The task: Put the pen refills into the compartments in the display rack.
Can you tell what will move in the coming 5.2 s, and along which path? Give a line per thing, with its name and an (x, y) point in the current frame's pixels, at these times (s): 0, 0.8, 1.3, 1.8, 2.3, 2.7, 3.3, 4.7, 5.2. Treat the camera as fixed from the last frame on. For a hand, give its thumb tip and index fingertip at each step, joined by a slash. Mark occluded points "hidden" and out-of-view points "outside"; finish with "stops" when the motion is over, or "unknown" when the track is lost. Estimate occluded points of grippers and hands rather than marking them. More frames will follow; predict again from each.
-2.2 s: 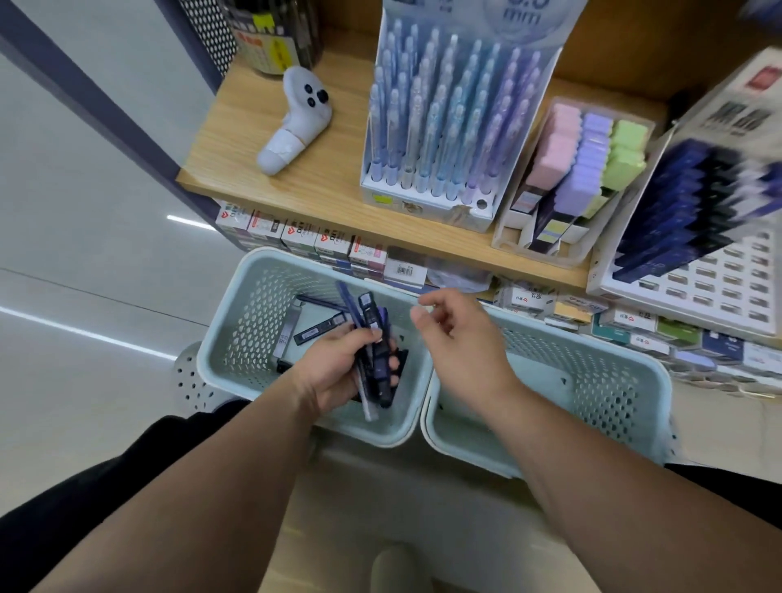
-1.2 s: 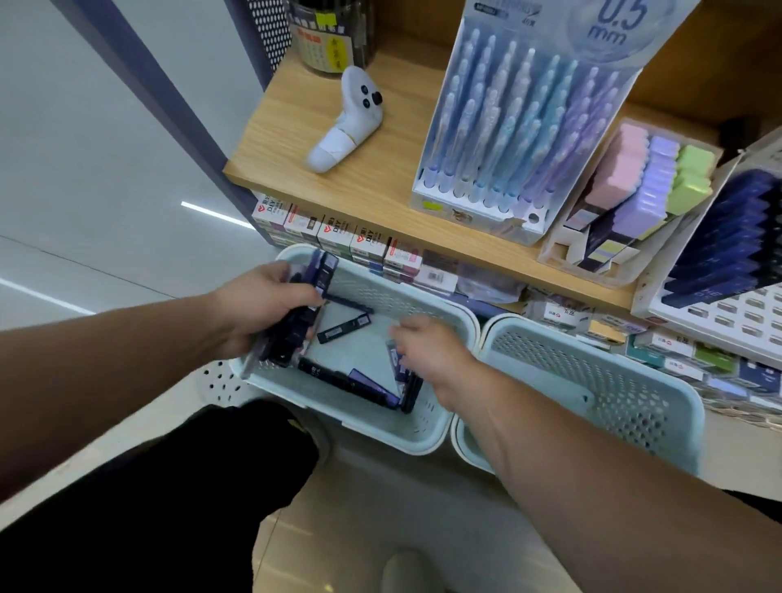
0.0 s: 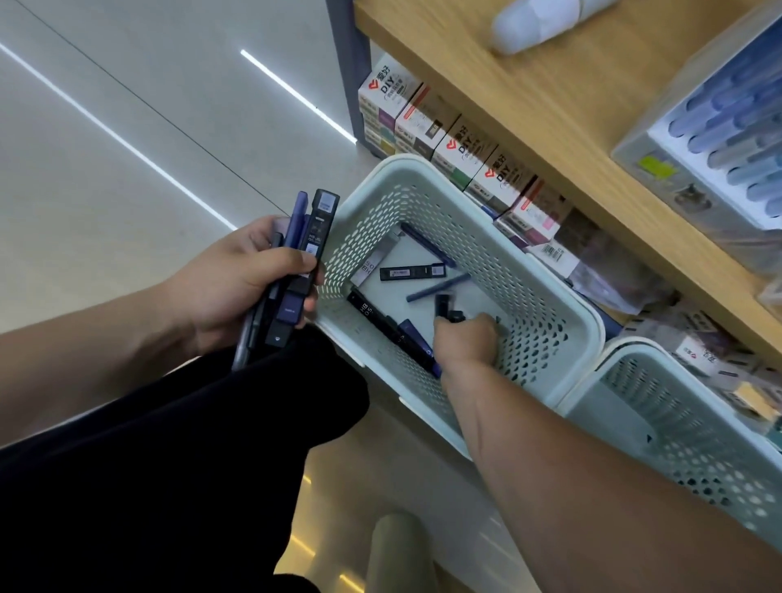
bundle of refill cases: (291, 276) (295, 275) (297, 273) (295, 270) (295, 271) (295, 272) (289, 275) hidden outside
left hand: (319, 262)/(316, 247) (330, 265)/(325, 238) (325, 260)/(318, 242) (324, 255)/(318, 242) (326, 254)/(320, 242) (325, 253)/(317, 242) (326, 255)/(330, 236) unknown
right hand: (438, 319)/(472, 323) (405, 346)/(428, 322) (404, 341)/(419, 328) (402, 341)/(418, 333) (396, 342)/(406, 342) (398, 345)/(411, 335) (442, 320)/(435, 332) unknown

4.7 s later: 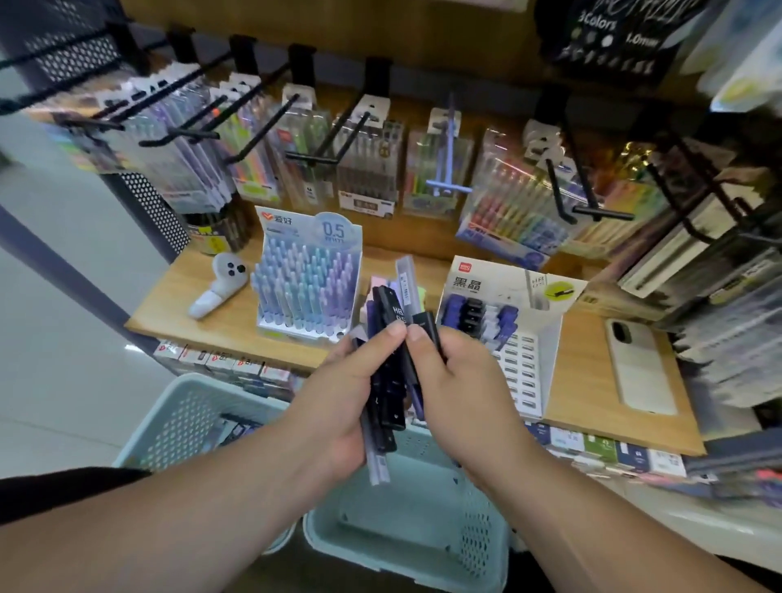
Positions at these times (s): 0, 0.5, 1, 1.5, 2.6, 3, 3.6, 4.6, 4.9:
bundle of refill cases: (384, 373) (369, 351) (384, 368) (375, 384) (368, 379) (367, 380) (378, 377) (377, 377) (395, 387)
black refill case: (428, 333) (411, 321) (508, 345) (497, 374) (473, 374) (462, 372) stops
blue refill case: hidden hidden (537, 410) (563, 432) hidden hidden hidden (512, 354) (480, 349)
black HB refill case: (393, 320) (386, 320) (406, 341) (395, 355) (390, 351) (390, 354) (401, 351) (401, 354) (416, 363)
clear refill case: (407, 284) (401, 283) (422, 314) (417, 326) (412, 325) (411, 326) (423, 328) (423, 324) (437, 338)
left hand: (410, 330)/(408, 329) (394, 313)/(397, 322) (413, 330)/(413, 342) (406, 348)/(405, 351) (395, 345)/(398, 346) (394, 347)/(396, 344) (409, 346)/(407, 347) (406, 347)/(408, 344) (425, 356)/(421, 357)
right hand: (412, 324)/(404, 366) (397, 316)/(398, 358) (509, 321)/(498, 343) (485, 365)/(492, 355) (479, 374)/(473, 363) (466, 364)/(467, 353) (474, 360)/(467, 352) (523, 321)/(514, 299) (487, 319)/(496, 290)

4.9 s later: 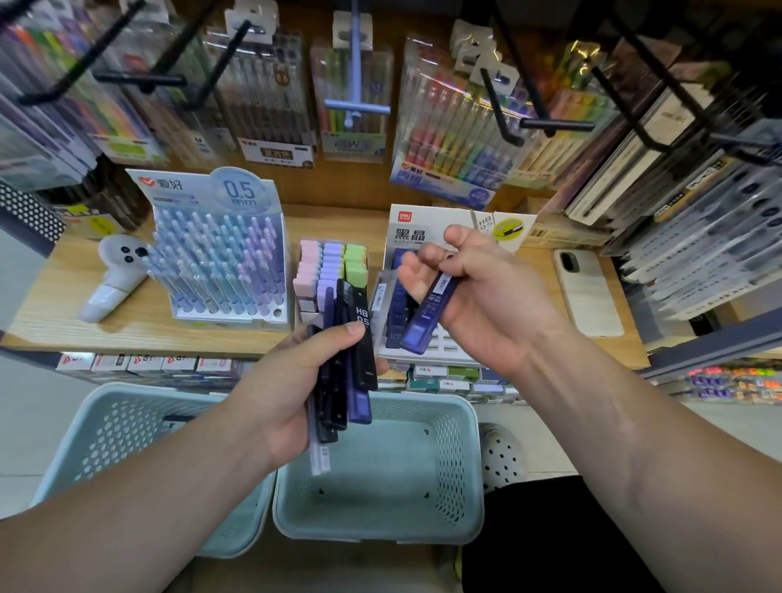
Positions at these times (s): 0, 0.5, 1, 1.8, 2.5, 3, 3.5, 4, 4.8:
bundle of refill cases: (341, 368) (349, 353) (343, 344) (351, 347) (338, 336) (358, 347) (377, 346) stops
blue refill case: (430, 309) (418, 291) (374, 296) (373, 293) (470, 244) (517, 300) (461, 286) (459, 288) hidden
black HB refill case: (362, 336) (372, 305) (370, 310) (382, 322) (362, 306) (383, 316) (404, 321) stops
left hand: (368, 329)/(368, 326) (366, 310)/(383, 314) (361, 316)/(367, 299) (385, 329)/(375, 303) (364, 320)/(352, 294) (384, 326)/(374, 304) (403, 335)/(394, 304) (404, 333)/(389, 298) (402, 332)/(389, 299)
right hand: (434, 273)/(440, 238) (468, 234)/(446, 220) (398, 252)/(373, 270) (405, 257)/(388, 278) (479, 223)/(443, 256) (504, 273)/(503, 287) (466, 271)/(472, 263) (463, 280)/(468, 273) (404, 266)/(428, 291)

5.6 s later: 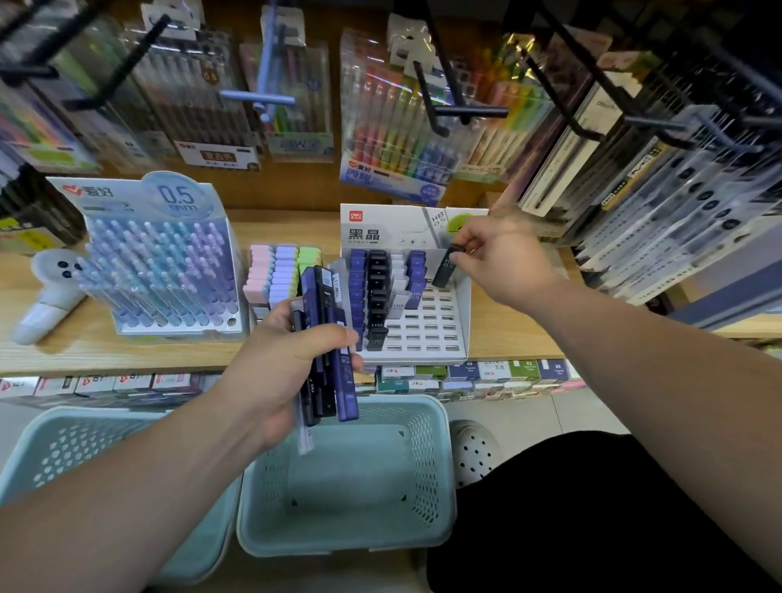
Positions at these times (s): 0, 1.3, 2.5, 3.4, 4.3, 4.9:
black HB refill case: (446, 267) (430, 265) hidden hidden (428, 260) (428, 260)
clear refill case: hidden (349, 289) (377, 320) (401, 314) hidden hidden
blue refill case: (343, 370) (347, 375) (341, 364) (340, 366) (349, 374) (388, 349)
right hand: (455, 257)/(456, 251) (417, 236)/(428, 242) (399, 297)/(394, 298) (404, 296)/(412, 287) (324, 306)/(359, 327) (391, 305)/(383, 300)

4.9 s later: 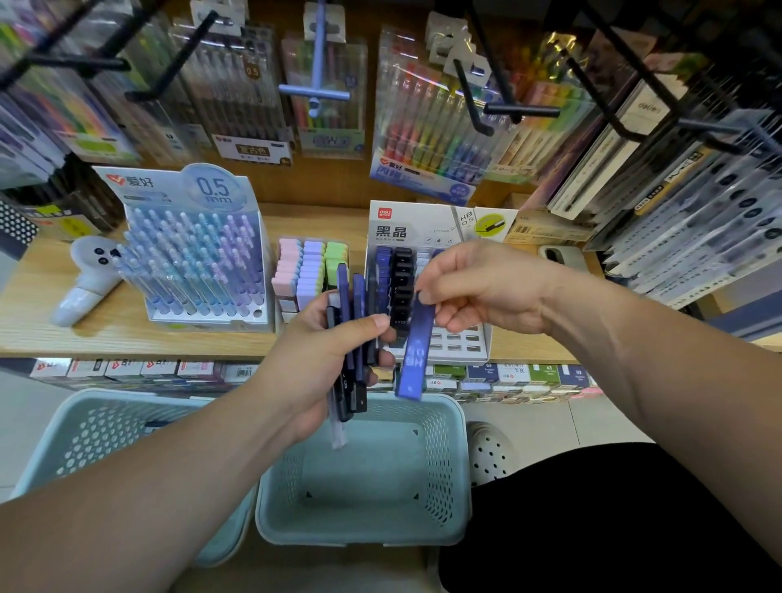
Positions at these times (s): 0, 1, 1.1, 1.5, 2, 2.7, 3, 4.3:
bundle of refill cases: (351, 352) (332, 338) (332, 340) (338, 344) stops
blue refill case: (415, 346) (435, 303) (456, 289) (445, 293) (442, 304) hidden hidden (441, 305)
black HB refill case: hidden hidden hidden hidden (353, 307) (406, 310) (411, 350) (492, 286)
left hand: (390, 320)/(380, 305) (357, 300)/(350, 295) (359, 301)/(351, 297) (363, 308)/(355, 301) (368, 307)/(361, 303) (387, 334)/(376, 311) (382, 318)/(361, 304) (379, 312)/(369, 305)
right hand: (419, 303)/(412, 297) (433, 289)/(416, 256) (453, 273)/(445, 253) (448, 293)/(451, 284) (446, 297)/(442, 291) (426, 285)/(429, 274) (433, 376)/(382, 315) (485, 285)/(495, 281)

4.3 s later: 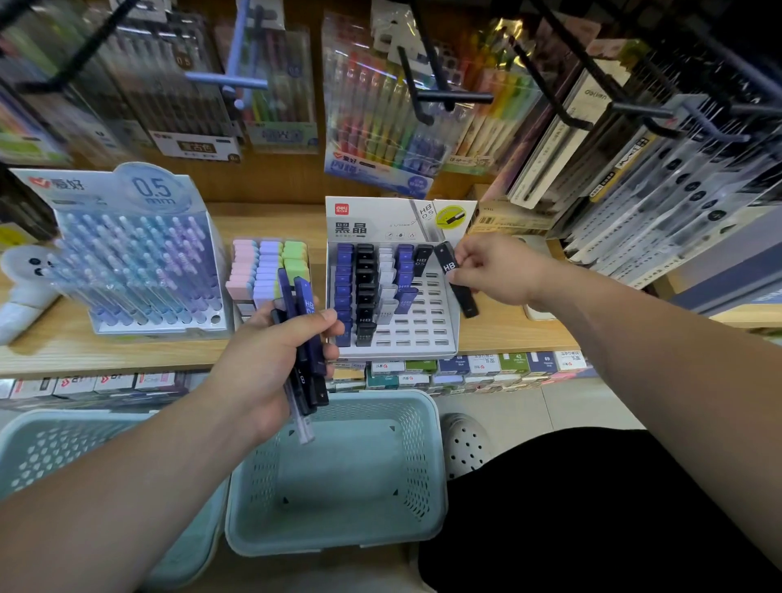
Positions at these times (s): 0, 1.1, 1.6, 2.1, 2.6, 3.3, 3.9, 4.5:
bundle of refill cases: (302, 350) (300, 347) (298, 345) (312, 358) (324, 382) (316, 377) (313, 381) (320, 398)
black HB refill case: (456, 279) (424, 269) (422, 267) (419, 270) hidden hidden hidden hidden
blue refill case: (310, 323) (306, 318) (304, 318) (329, 325) (371, 307) (407, 301) (405, 307) hidden
blue refill case: hidden hidden hidden (308, 302) (325, 309) (313, 317) (320, 324) (346, 340)
left hand: (337, 312)/(328, 305) (333, 309)/(326, 302) (331, 308)/(324, 301) (349, 316)/(354, 300) (365, 324)/(377, 318) (352, 321)/(356, 319) (357, 323)/(353, 316) (384, 348)/(384, 331)
right hand: (449, 279)/(458, 274) (430, 251)/(418, 243) (428, 251)/(418, 244) (407, 233)/(421, 241) (391, 273)/(392, 269) (407, 291)/(414, 281) (409, 303)/(416, 293) (362, 298)/(362, 298)

